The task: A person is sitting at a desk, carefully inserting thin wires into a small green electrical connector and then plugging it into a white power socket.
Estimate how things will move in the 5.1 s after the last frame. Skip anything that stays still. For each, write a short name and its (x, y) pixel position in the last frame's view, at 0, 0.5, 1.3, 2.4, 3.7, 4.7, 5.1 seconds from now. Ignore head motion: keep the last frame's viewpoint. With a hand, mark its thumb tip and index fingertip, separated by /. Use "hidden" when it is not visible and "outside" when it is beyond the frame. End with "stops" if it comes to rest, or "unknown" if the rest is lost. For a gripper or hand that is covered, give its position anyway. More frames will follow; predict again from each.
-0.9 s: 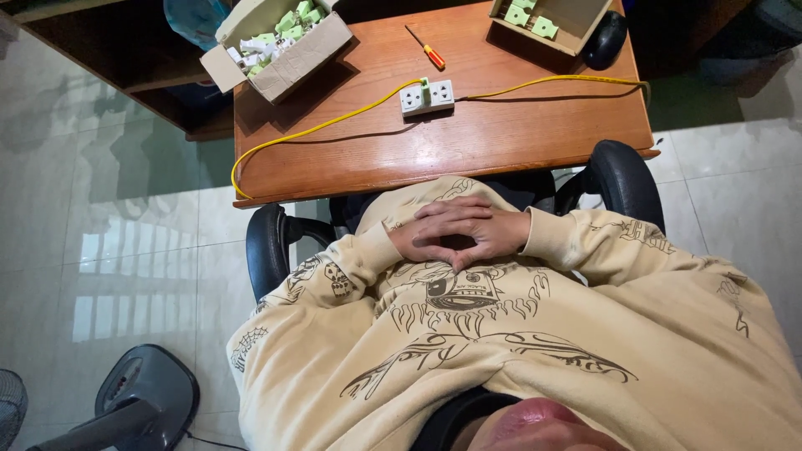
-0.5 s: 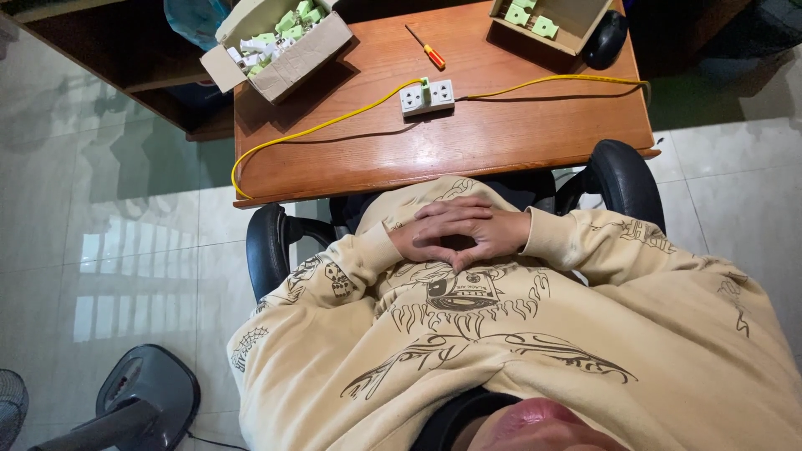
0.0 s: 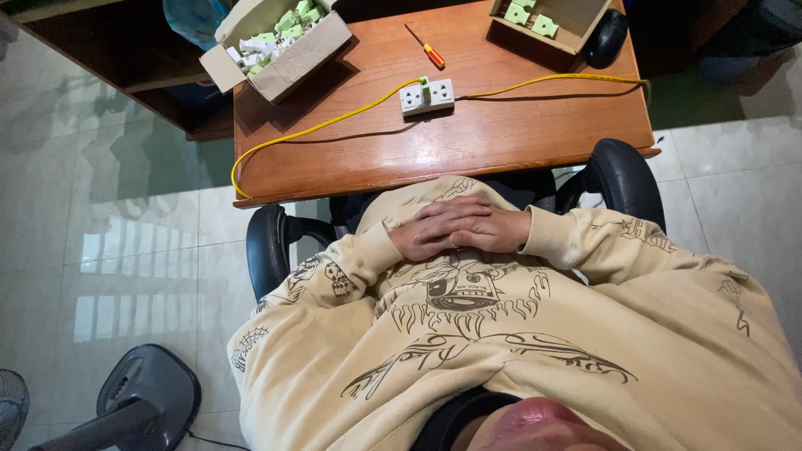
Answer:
left hand: (465, 250)/(486, 211) (465, 264)/(488, 211) (463, 267)/(490, 215) (465, 255)/(489, 213) stops
right hand: (448, 249)/(416, 236) (452, 268)/(417, 237) (452, 268)/(417, 234) (451, 251)/(421, 236) (446, 256)/(415, 236) stops

